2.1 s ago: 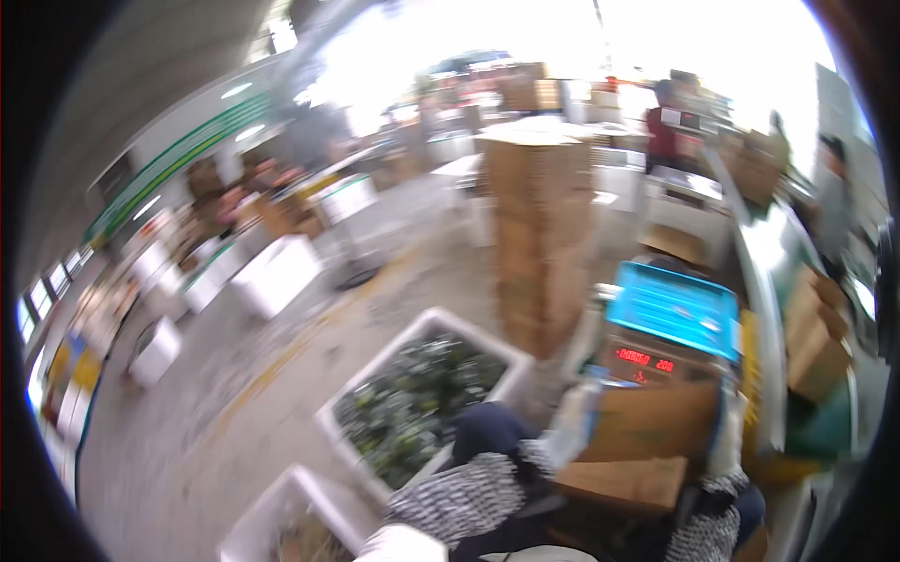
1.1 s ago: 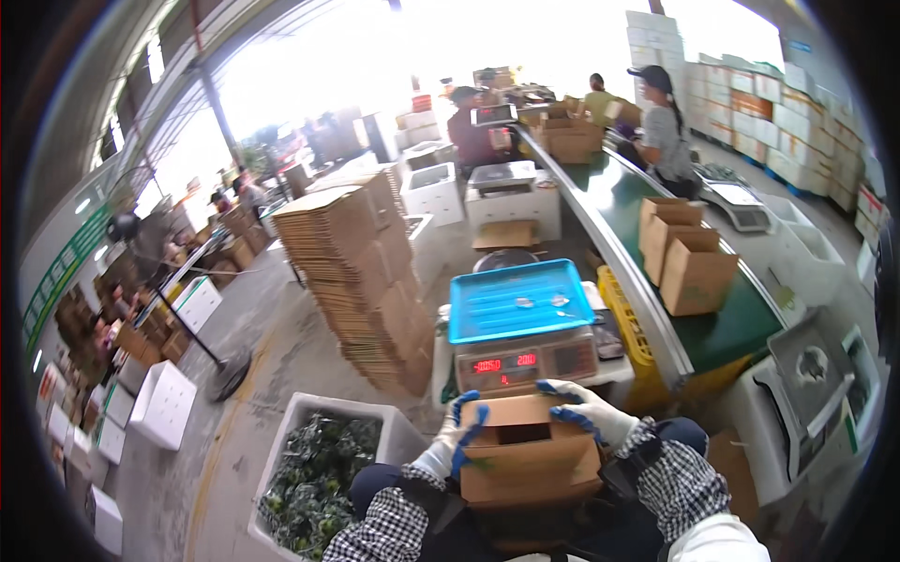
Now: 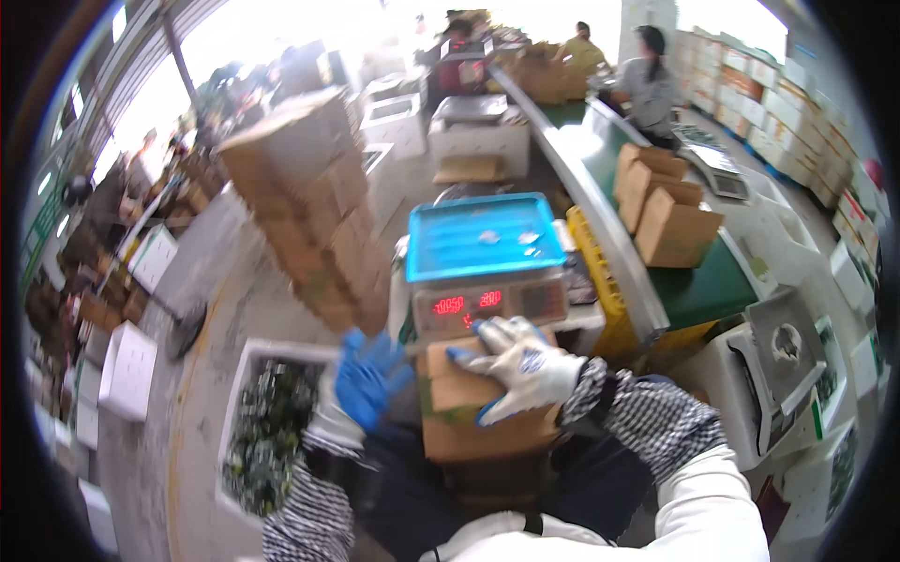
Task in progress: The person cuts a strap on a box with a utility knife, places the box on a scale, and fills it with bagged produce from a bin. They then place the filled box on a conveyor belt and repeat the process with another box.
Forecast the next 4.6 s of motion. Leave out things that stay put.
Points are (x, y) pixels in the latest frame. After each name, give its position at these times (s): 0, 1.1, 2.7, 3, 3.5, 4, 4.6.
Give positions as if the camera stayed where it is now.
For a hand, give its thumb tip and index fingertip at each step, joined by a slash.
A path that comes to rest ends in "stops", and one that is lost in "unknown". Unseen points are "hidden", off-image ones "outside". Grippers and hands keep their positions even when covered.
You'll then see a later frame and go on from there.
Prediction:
brown cardboard box with green print: (487, 393) (530, 367) (522, 373) (515, 375) (483, 404) (469, 416) (504, 375)
handful of bagged green produce: hidden (248, 470) (529, 384) (525, 388) hidden hidden hidden
handful of bagged green produce: hidden hidden (245, 474) (231, 442) (440, 402) (448, 445) (514, 381)
left hand: (345, 342)/(367, 333) (258, 461)/(257, 466) (229, 463)/(233, 460) (213, 438)/(225, 431) (447, 416)/(431, 365) (443, 403)/(444, 389) (300, 435)/(296, 408)
right hand: (485, 414)/(460, 352) (587, 367)/(578, 342) (563, 366)/(539, 361) (562, 365)/(538, 358) (538, 370)/(497, 373) (523, 378)/(480, 382) (550, 369)/(516, 365)

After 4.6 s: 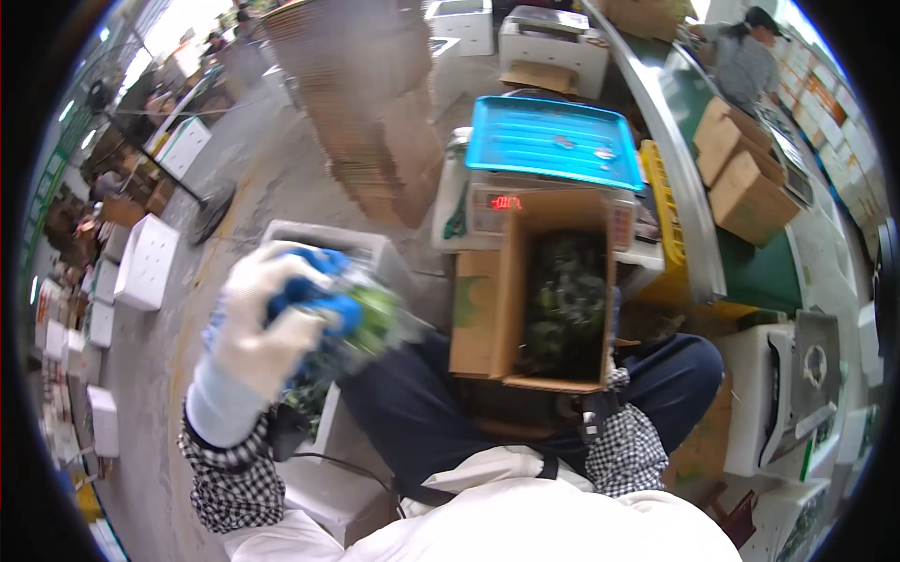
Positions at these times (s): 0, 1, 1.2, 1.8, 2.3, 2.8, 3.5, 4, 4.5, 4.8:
brown cardboard box with green print: (557, 292) (573, 108) (555, 123) (559, 108) stops
small bag of green produce: hidden hidden hidden hidden hidden hidden (279, 321) (519, 139) (591, 93) (591, 93)
left hand: (323, 323)/(324, 288) (489, 105)/(508, 113) (490, 122)/(489, 127) (406, 118)/(419, 128) (280, 118)/(300, 124) (317, 307)/(305, 300) (282, 320)/(279, 310) (424, 194)/(453, 198) (425, 194)/(445, 201) (430, 107)/(449, 107)
right hand: (606, 299)/(572, 285) (625, 135)/(614, 130) (608, 141)/(603, 142) (675, 149)/(659, 149) (666, 153)/(655, 149) (666, 156)/(655, 157) (665, 175)/(655, 170) (529, 188)/(516, 130) (632, 80)/(633, 80) (656, 89)/(652, 88)

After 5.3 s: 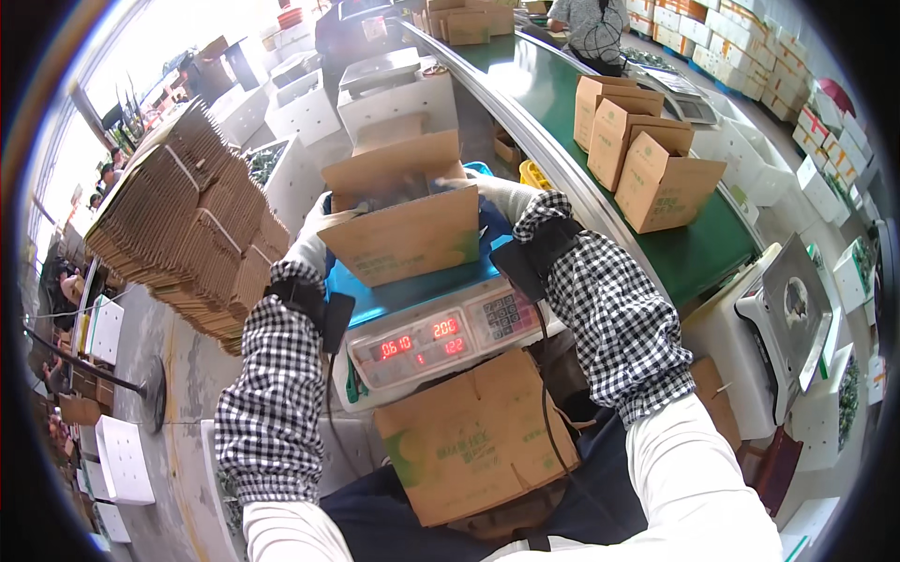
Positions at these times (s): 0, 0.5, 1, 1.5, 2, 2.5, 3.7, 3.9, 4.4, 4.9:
brown cardboard box with green print: (402, 214) (528, 175) (685, 219) (594, 113) stops
brown cardboard box with green print: (475, 436) (475, 436) (475, 436) (475, 436) (467, 427) (445, 447) (474, 468) (469, 482) (469, 465) (465, 479)
left hand: (358, 195)/(358, 195) (485, 193)/(501, 181) (655, 259)/(654, 253) (424, 365)/(430, 359) (388, 419)/(391, 409) (321, 461)/(365, 435) (396, 424)/(387, 397) (392, 429)/(379, 407) (399, 426)/(376, 403) (315, 474)/(312, 440)
right hand: (430, 183)/(427, 179) (659, 152)/(596, 161) (704, 236)/(705, 249) (673, 239)/(646, 242) (503, 368)/(536, 345) (546, 328)/(533, 311) (501, 416)/(481, 363) (472, 449)/(467, 381) (485, 407)/(485, 351) (489, 490)/(419, 445)

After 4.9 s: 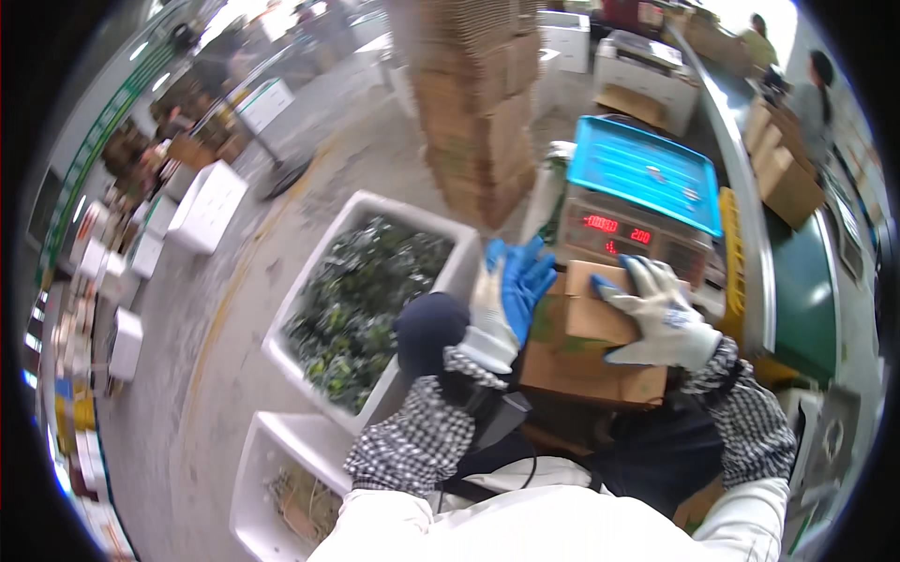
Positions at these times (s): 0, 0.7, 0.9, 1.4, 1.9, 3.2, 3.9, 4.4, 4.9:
brown cardboard box with green print: (613, 330) (626, 308) (616, 314) (585, 313) (601, 316) (571, 321) (570, 318) (594, 301) (639, 153)
handful of bagged green produce: hidden (360, 323) (370, 331) (351, 285) (600, 330) hidden hidden hidden hidden
handful of bagged green produce: hidden hidden hidden hidden hidden (519, 264) (559, 288) (609, 289) hidden
left hand: (496, 255)/(499, 236) (392, 338)/(376, 318) (392, 344)/(374, 327) (358, 274)/(357, 269) (378, 252)/(356, 217) (505, 295)/(502, 255) (550, 331)/(561, 299) (585, 223)/(593, 192) (586, 181)/(610, 186)
right hand: (613, 358)/(600, 282) (704, 299)/(677, 285) (690, 316)/(666, 298) (665, 312)/(633, 300) (636, 318)/(605, 310) (629, 315)/(592, 301) (627, 320)/(585, 306) (655, 307)/(614, 287) (725, 200)/(696, 172)

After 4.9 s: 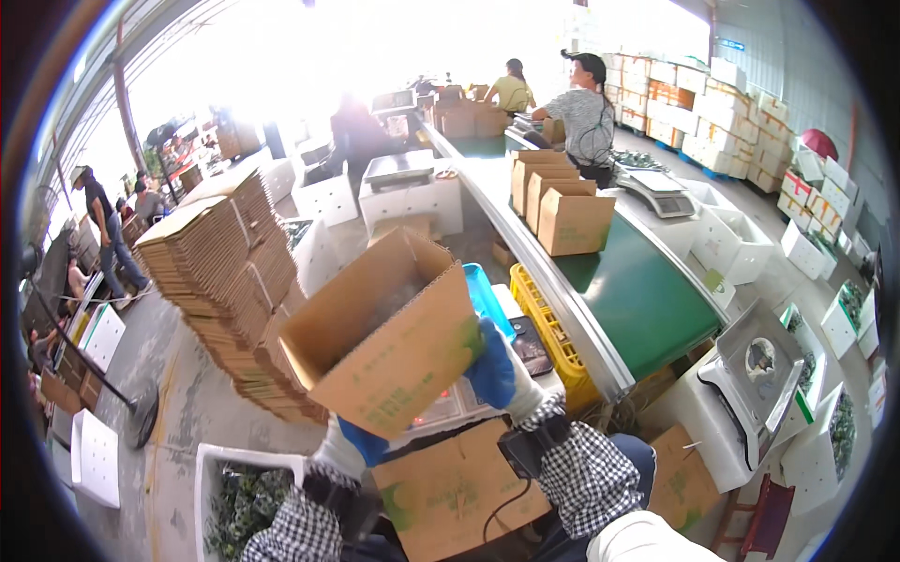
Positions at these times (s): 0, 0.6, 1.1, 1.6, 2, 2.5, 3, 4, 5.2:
brown cardboard box with green print: (387, 334) (411, 306) (409, 297) (409, 297) (409, 297) (409, 297) (409, 297) (409, 297) (565, 254)
small bag of green produce: hidden hidden hidden hidden hidden (278, 510) (239, 494) (417, 286) hidden
left hand: (358, 381)/(386, 368) (347, 318)/(341, 316) (241, 362)/(262, 366) (233, 527)/(226, 524) (292, 557)/(281, 541) (296, 513)/(283, 499) (241, 493)/(248, 479) (283, 382)/(309, 372) (485, 246)/(504, 258)
right hand: (493, 322)/(456, 309) (472, 313)/(464, 292) (539, 300)/(523, 312) (556, 320)/(540, 319) (531, 339)/(519, 342) (527, 343)/(517, 343) (442, 403)/(429, 384) (474, 251)/(476, 233) (633, 231)/(590, 236)

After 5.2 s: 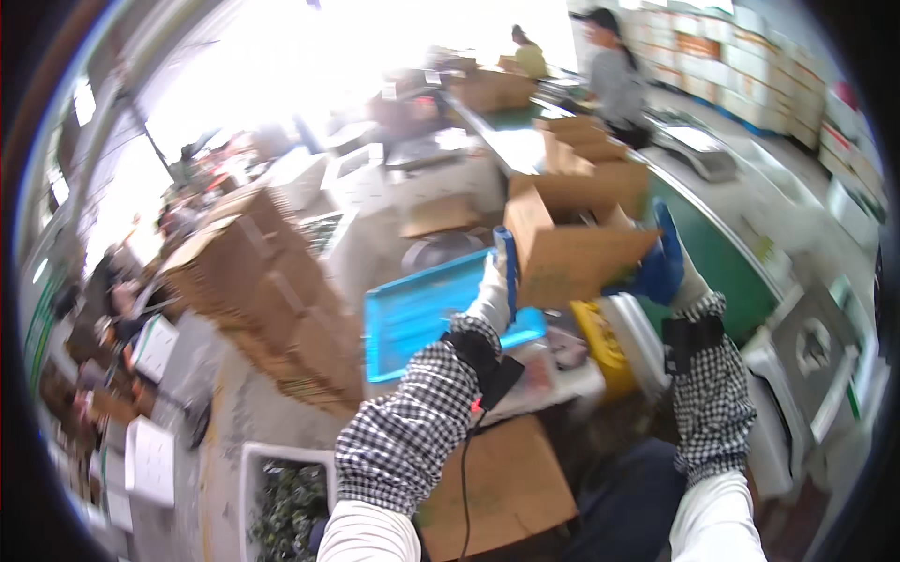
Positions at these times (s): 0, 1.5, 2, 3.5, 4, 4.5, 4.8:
brown cardboard box with green print: (577, 239) (656, 253) stops
brown cardboard box with green print: (492, 486) (453, 486) (459, 509) (446, 521) (391, 493) (454, 450) (446, 462)
handful of bagged green produce: hidden hidden hidden hidden hidden (304, 561) (280, 555)
left hand: (490, 238)/(515, 247) (347, 457)/(378, 445) (378, 464)/(396, 449) (335, 471)/(347, 456) outside/(299, 558) outside/(313, 557) (289, 559)/(274, 548)
right hand: (649, 208)/(601, 217) (514, 420)/(536, 396) (479, 475)/(498, 419) (459, 526)/(422, 468) (440, 472)/(434, 394) (535, 430)/(499, 429) (526, 441)/(491, 441)

